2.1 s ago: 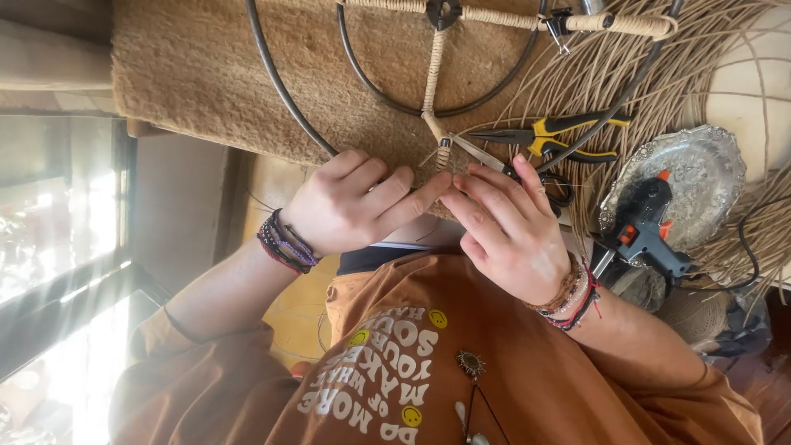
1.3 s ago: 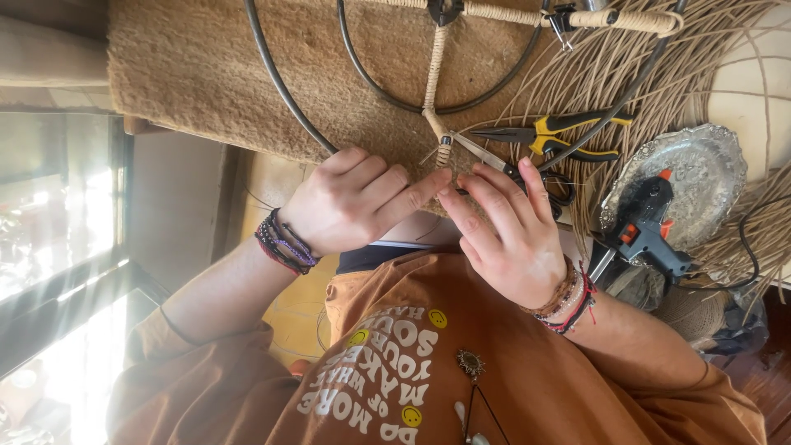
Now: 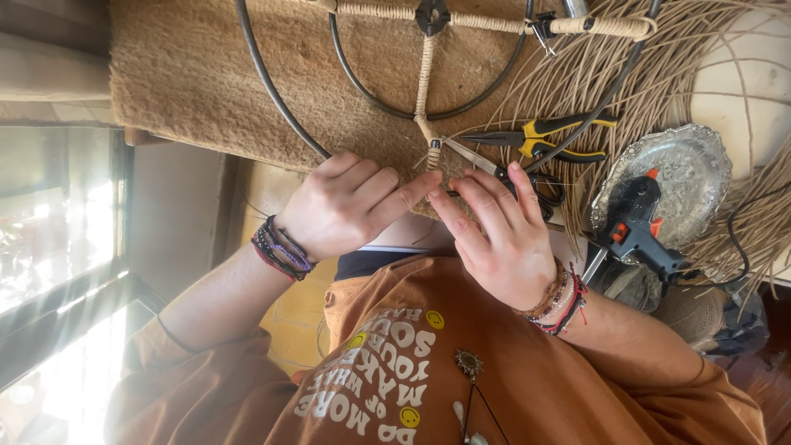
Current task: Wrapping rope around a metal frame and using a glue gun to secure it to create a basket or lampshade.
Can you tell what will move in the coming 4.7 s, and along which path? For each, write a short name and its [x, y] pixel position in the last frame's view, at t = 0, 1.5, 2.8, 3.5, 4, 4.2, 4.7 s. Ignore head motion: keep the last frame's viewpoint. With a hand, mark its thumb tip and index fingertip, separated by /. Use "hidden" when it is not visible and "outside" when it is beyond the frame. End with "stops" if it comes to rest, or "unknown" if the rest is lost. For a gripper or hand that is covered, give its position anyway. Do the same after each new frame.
left hand: [417, 186]/[433, 172] [421, 183]/[434, 171] [417, 184]/[429, 163] [419, 205]/[420, 214] [433, 184]/[432, 217] [432, 185]/[432, 219] [435, 186]/[431, 225]
right hand: [471, 210]/[424, 184] [455, 226]/[451, 229] [503, 167]/[493, 185] [436, 160]/[493, 210] [432, 162]/[499, 212] [432, 163]/[497, 211] [430, 169]/[500, 212]

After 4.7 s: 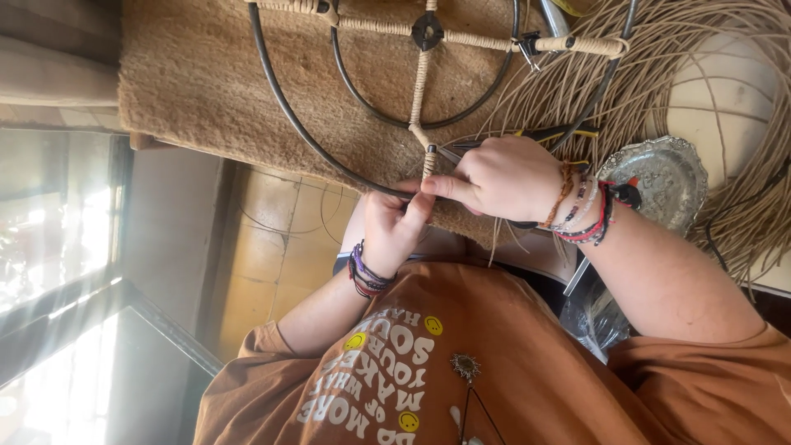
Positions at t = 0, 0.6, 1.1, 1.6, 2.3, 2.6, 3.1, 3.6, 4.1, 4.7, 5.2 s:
left hand: [431, 190]/[427, 227] [429, 188]/[428, 222] [428, 193]/[429, 221] [430, 191]/[429, 221] [428, 189]/[430, 220] [430, 189]/[429, 221] [429, 191]/[429, 222] [428, 192]/[430, 221] [410, 192]/[420, 201] [425, 189]/[433, 225] [395, 163]/[403, 198]
right hand: [427, 173]/[494, 215] [424, 166]/[493, 213] [425, 165]/[492, 212] [424, 166]/[496, 212] [425, 163]/[495, 209] [424, 166]/[494, 211] [426, 163]/[497, 209] [426, 164]/[494, 211] [434, 151]/[478, 215] [419, 161]/[480, 214] [438, 161]/[445, 186]

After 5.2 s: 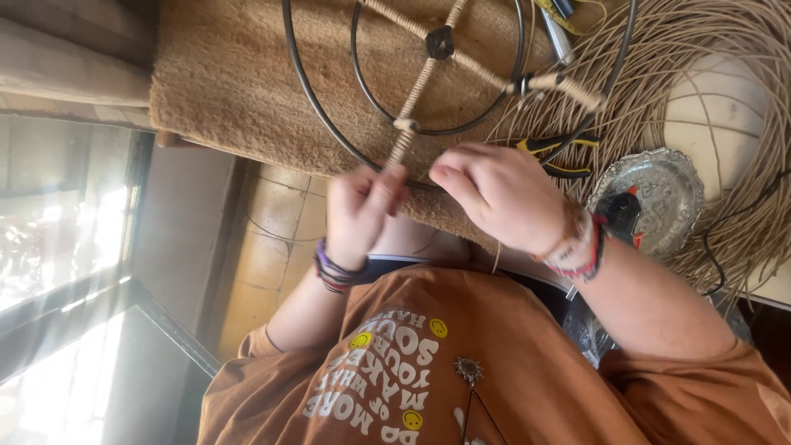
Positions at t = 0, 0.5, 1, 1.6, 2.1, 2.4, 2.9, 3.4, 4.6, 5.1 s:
round metal frame with rope-wrapped spokes: [440, 43] [435, 59] [445, 57] [454, 55] [448, 55] [450, 57] [451, 50] [449, 52] [437, 59] [443, 56]
black binder clip: [524, 85] [524, 85] [531, 146] [537, 200] [611, 90] hidden hidden hidden hidden hidden
short length of tan rope: hidden [531, 76] [531, 76] [531, 76] [531, 76] [531, 76] [546, 112] [440, 224] [452, 196] [471, 126]
left hand: [397, 166]/[405, 200] [471, 244]/[470, 199] [453, 219]/[455, 207] [446, 202]/[451, 189] [426, 198]/[419, 192] [431, 202]/[421, 200] [437, 193]/[428, 190] [435, 192]/[424, 185] [439, 210]/[432, 207] [434, 204]/[428, 207]
right hand: [439, 163]/[446, 189] [493, 221]/[492, 209] [456, 162]/[422, 147] [509, 205]/[509, 196] [585, 101]/[603, 75] outside [464, 186]/[443, 168] [460, 228]/[446, 220] [452, 178]/[462, 180] [459, 155]/[461, 140]

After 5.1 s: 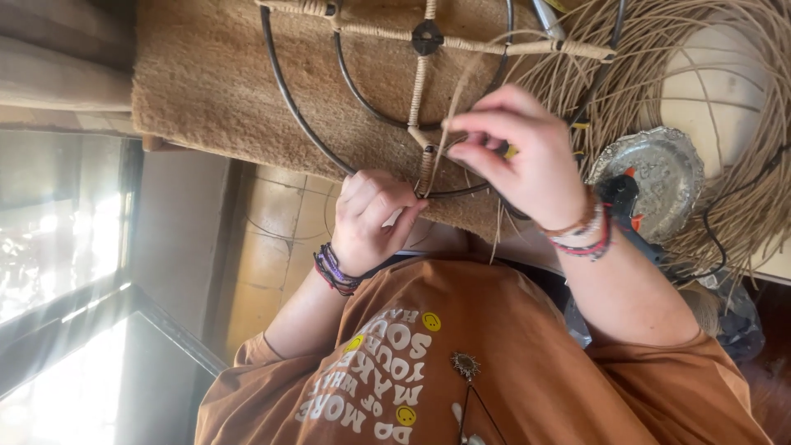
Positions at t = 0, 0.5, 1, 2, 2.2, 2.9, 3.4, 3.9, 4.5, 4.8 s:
round metal frame with rope-wrapped spokes: [426, 38] [420, 36] [422, 33] [419, 32] [419, 37] [426, 36] [424, 35] [423, 42] [423, 50] [416, 58]
black-handled scissors: [509, 205] [490, 178] [520, 201] [460, 193] [463, 193] [494, 159] [485, 172] stops
short length of tan rope: [451, 111] [453, 85] [453, 85] [453, 85] [453, 85] [453, 85] [453, 85] [510, 28] [501, 262] [415, 215]
left hand: [425, 196]/[418, 199] [422, 198]/[414, 206] [421, 195]/[410, 193] [422, 195]/[423, 186] [423, 197]/[424, 192] [420, 198]/[410, 197] [422, 195]/[412, 194] [422, 198]/[414, 195] [417, 193]/[399, 190] [424, 192]/[406, 187]
right hand: [448, 143]/[449, 127] [517, 202]/[514, 176] [548, 246]/[544, 219] [471, 250]/[485, 190] [475, 233]/[482, 195] [531, 163]/[529, 156] [484, 133]/[490, 91] [479, 129]/[497, 74] [479, 270]/[466, 267] [436, 246]/[425, 243]

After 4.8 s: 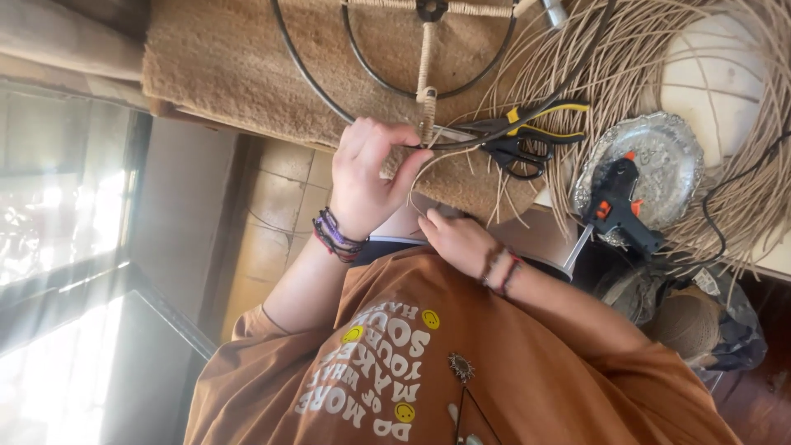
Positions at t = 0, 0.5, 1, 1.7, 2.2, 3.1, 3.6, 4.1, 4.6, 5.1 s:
round metal frame with rope-wrapped spokes: [430, 10] [437, 6] outside outside outside outside outside outside outside outside
yellow and black pliers: [517, 122] [517, 122] [536, 115] [568, 167] [516, 148] [499, 119] [492, 114] [501, 123] [505, 125] [510, 132]
left hand: [432, 148]/[415, 141] [438, 155]/[425, 149] [437, 156]/[427, 158] [441, 157]/[429, 156] [442, 155]/[430, 148] [427, 149]/[406, 141] [425, 152]/[408, 146] [432, 151]/[420, 142] stops
right hand: [438, 226]/[428, 223] [344, 253]/[344, 255] [571, 147]/[557, 100] [603, 181]/[583, 159] [556, 175]/[541, 135] [544, 97]/[533, 92] [539, 90]/[529, 91] [550, 110]/[543, 104] [556, 117]/[535, 92] [558, 122]/[549, 111]

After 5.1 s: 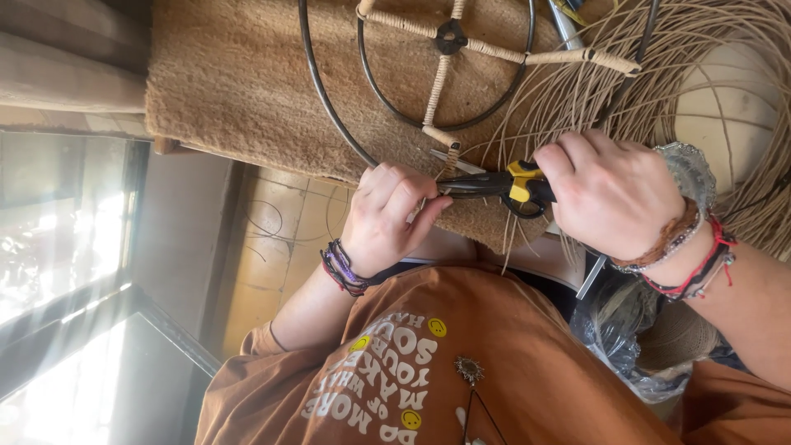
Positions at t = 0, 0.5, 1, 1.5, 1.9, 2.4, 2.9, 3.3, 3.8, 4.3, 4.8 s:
round metal frame with rope-wrapped spokes: [450, 37] [448, 39] [445, 39] [447, 44] [450, 47] [449, 48] [454, 48] [468, 50] [453, 49] [448, 50] [447, 60]
yellow and black pliers: [520, 182] [521, 169] [511, 176] [507, 170] [631, 201] [566, 151] stops
black and orange glue gun: [611, 252] [611, 252] [611, 252] [611, 252] [611, 252] [611, 252] [611, 252] [611, 252] [646, 239] [676, 256] [578, 204]
left hand: [446, 197]/[433, 190] [442, 213]/[424, 181] [437, 205]/[420, 187] [437, 205]/[421, 187] [444, 211]/[427, 192] [448, 207]/[429, 196] [455, 214]/[441, 201] [458, 212]/[441, 201] [448, 211]/[430, 203] [456, 221]/[437, 205] [454, 237]/[440, 220]
right hand: [567, 166]/[558, 156] [564, 143]/[551, 139] [549, 157]/[534, 136] [549, 141]/[529, 129] [602, 222]/[626, 219] [555, 191]/[557, 179] [468, 197]/[467, 211] [486, 220]/[478, 218] [629, 271]/[659, 242] [672, 275]/[707, 292] [599, 243]/[576, 209]

